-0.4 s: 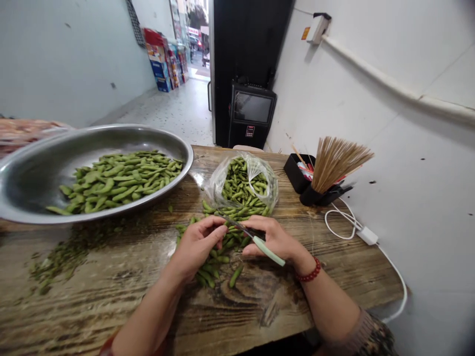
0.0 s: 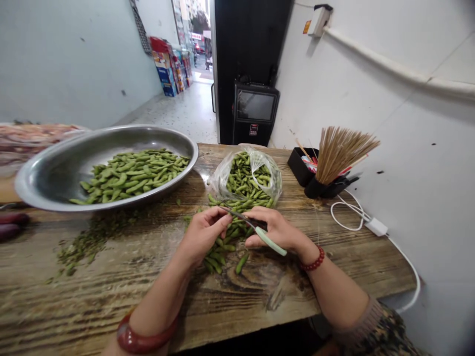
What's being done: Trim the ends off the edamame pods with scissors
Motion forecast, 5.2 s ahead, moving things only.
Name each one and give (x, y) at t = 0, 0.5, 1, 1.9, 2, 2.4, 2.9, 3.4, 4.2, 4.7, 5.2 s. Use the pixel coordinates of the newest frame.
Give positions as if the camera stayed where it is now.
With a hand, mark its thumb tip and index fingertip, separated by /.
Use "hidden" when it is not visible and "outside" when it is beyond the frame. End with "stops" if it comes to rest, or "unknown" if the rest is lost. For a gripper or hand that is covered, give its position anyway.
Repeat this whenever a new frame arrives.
scissors with pale green handles: (255, 228) (259, 231) (256, 230) (251, 225) (251, 225) (253, 225) (260, 213) (254, 218) (249, 224) stops
handful of green edamame pods: (229, 217) (233, 218) (231, 218) (227, 219) (228, 221) (230, 222) (216, 216) (221, 217) (229, 219) stops
left hand: (235, 217)/(235, 217) (236, 219)/(234, 221) (236, 220)/(235, 221) (232, 218)/(231, 210) (235, 219)/(234, 213) (237, 223)/(236, 218) (220, 209)/(219, 210) (227, 221)/(229, 221) (237, 219)/(235, 216) stops
right hand: (245, 248)/(240, 222) (246, 250)/(239, 226) (244, 246)/(240, 228) (243, 246)/(241, 217) (242, 245)/(240, 216) (245, 243)/(241, 219) (250, 223)/(251, 206) (245, 230)/(245, 214) (242, 237)/(239, 219) (243, 241)/(240, 213) (242, 247)/(238, 219)

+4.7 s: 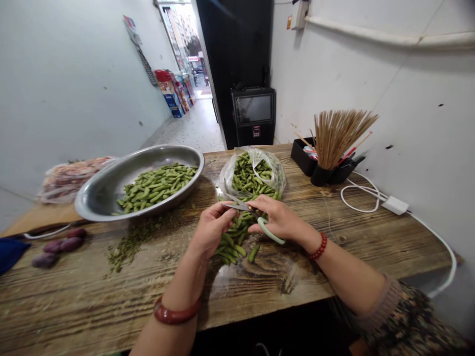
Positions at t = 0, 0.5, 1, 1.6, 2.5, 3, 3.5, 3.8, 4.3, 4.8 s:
handful of green edamame pods: (235, 210) (236, 210) (235, 212) (224, 207) (227, 208) (223, 206) (227, 205) (224, 205) (226, 210) (231, 217)
left hand: (239, 210)/(236, 206) (240, 211)/(239, 208) (241, 213)/(240, 211) (231, 208)/(225, 205) (233, 208)/(229, 207) (227, 205)/(222, 204) (230, 205)/(226, 206) (225, 203)/(221, 203) (233, 210)/(231, 212) (242, 218)/(243, 217)
right hand: (250, 232)/(245, 206) (249, 236)/(243, 213) (251, 232)/(246, 213) (250, 227)/(248, 206) (250, 229)/(247, 209) (247, 235)/(244, 206) (248, 229)/(245, 208) (248, 228)/(245, 210) (251, 217)/(251, 199) (251, 218)/(251, 200)

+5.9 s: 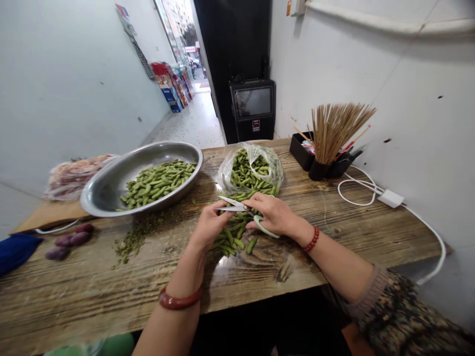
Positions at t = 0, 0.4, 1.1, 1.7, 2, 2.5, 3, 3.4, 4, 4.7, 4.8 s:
scissors with pale green handles: (252, 213) (252, 212) (253, 213) (252, 211) (251, 211) (251, 211) (251, 212) (254, 211) (261, 198) stops
handful of green edamame pods: (228, 211) (230, 209) (232, 211) (220, 206) (220, 217) (224, 218) (224, 220) (223, 215) (216, 214) (227, 209) (227, 207)
left hand: (238, 209)/(240, 205) (240, 211)/(241, 209) (240, 212)/(241, 209) (225, 199)/(221, 204) (229, 198)/(228, 203) (233, 199)/(233, 204) (233, 200)/(234, 205) (230, 200)/(228, 204) (220, 199)/(220, 202) (238, 211)/(235, 213) (237, 207)/(233, 210)
right hand: (249, 227)/(241, 205) (248, 228)/(241, 206) (247, 227)/(242, 210) (245, 229)/(241, 205) (245, 229)/(241, 205) (244, 229)/(240, 206) (243, 228)/(240, 206) (245, 225)/(243, 211) (250, 206)/(251, 192) (249, 208)/(249, 195) (249, 209)/(249, 196)

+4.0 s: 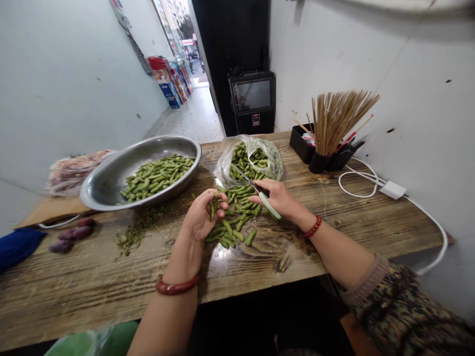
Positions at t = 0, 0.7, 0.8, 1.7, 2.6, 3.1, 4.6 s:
scissors with pale green handles: (259, 192) (257, 193) (256, 194) (254, 204) (254, 208) (254, 203) (250, 205)
handful of green edamame pods: (214, 208) (225, 203) (225, 201) (226, 201) (227, 205) (218, 209) (224, 208)
left hand: (218, 193)/(218, 196) (236, 205)/(233, 207) (235, 200)/(231, 204) (232, 199)/(228, 196) (234, 202)/(231, 203) (230, 199)/(226, 199) (232, 197)/(231, 198)
right hand: (248, 200)/(250, 186) (248, 202)/(248, 188) (247, 202)/(247, 190) (247, 221)/(242, 200) (247, 221)/(245, 209) (245, 216)/(245, 205) (244, 219)/(240, 199)

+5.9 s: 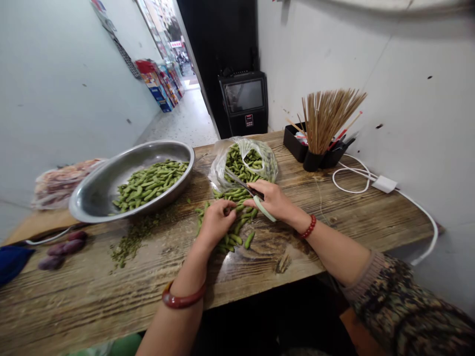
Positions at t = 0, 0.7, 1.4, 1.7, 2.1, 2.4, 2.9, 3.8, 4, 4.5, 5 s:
scissors with pale green handles: (254, 196) (251, 201) (256, 192) (250, 200) (249, 203) (247, 206) (247, 207) (248, 206) (250, 203) (245, 207) (246, 206)
handful of green edamame pods: (227, 211) (232, 212) (229, 209) (220, 203) (219, 202) (222, 203) (221, 204) (222, 202) (207, 212) (209, 216) (215, 215)
left hand: (237, 212)/(239, 208) (244, 213)/(247, 211) (239, 209)/(238, 209) (228, 202)/(225, 198) (225, 199)/(223, 200) (229, 203)/(227, 198) (229, 204)/(229, 199) (227, 203)/(223, 201) (215, 198)/(212, 198) (219, 199)/(215, 202) (224, 199)/(220, 203)
right hand: (244, 204)/(244, 189) (245, 205)/(241, 199) (247, 197)/(244, 189) (243, 207)/(240, 198) (242, 212)/(240, 200) (243, 220)/(238, 202) (241, 221)/(236, 203) (240, 218)/(238, 206) (240, 216)/(239, 197) (238, 225)/(235, 202) (238, 223)/(236, 199)

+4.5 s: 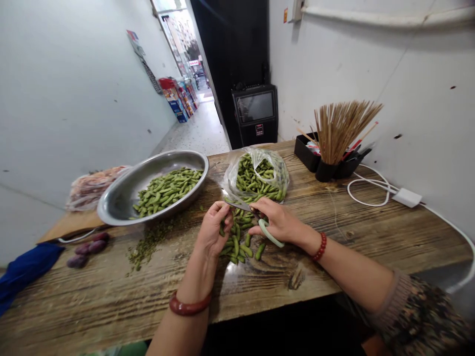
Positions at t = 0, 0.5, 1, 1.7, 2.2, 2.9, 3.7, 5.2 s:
scissors with pale green handles: (258, 216) (258, 214) (259, 215) (263, 208) (263, 210) (263, 207) (264, 207) (257, 218)
handful of green edamame pods: (223, 222) (228, 222) (225, 222) (233, 214) hidden hidden (236, 216) (231, 214)
left hand: (232, 206)/(228, 209) (238, 207)/(233, 211) (234, 206)/(230, 208) (240, 213)/(242, 211) (241, 223)/(243, 220) (244, 224)/(249, 219) (243, 219)/(245, 218) (245, 214)/(243, 212)
right hand: (251, 234)/(248, 210) (250, 231)/(249, 207) (251, 227)/(250, 211) (254, 218)/(255, 204) (254, 219)/(254, 204) (255, 216)/(255, 202) (254, 216)/(254, 202) (252, 234)/(246, 212)

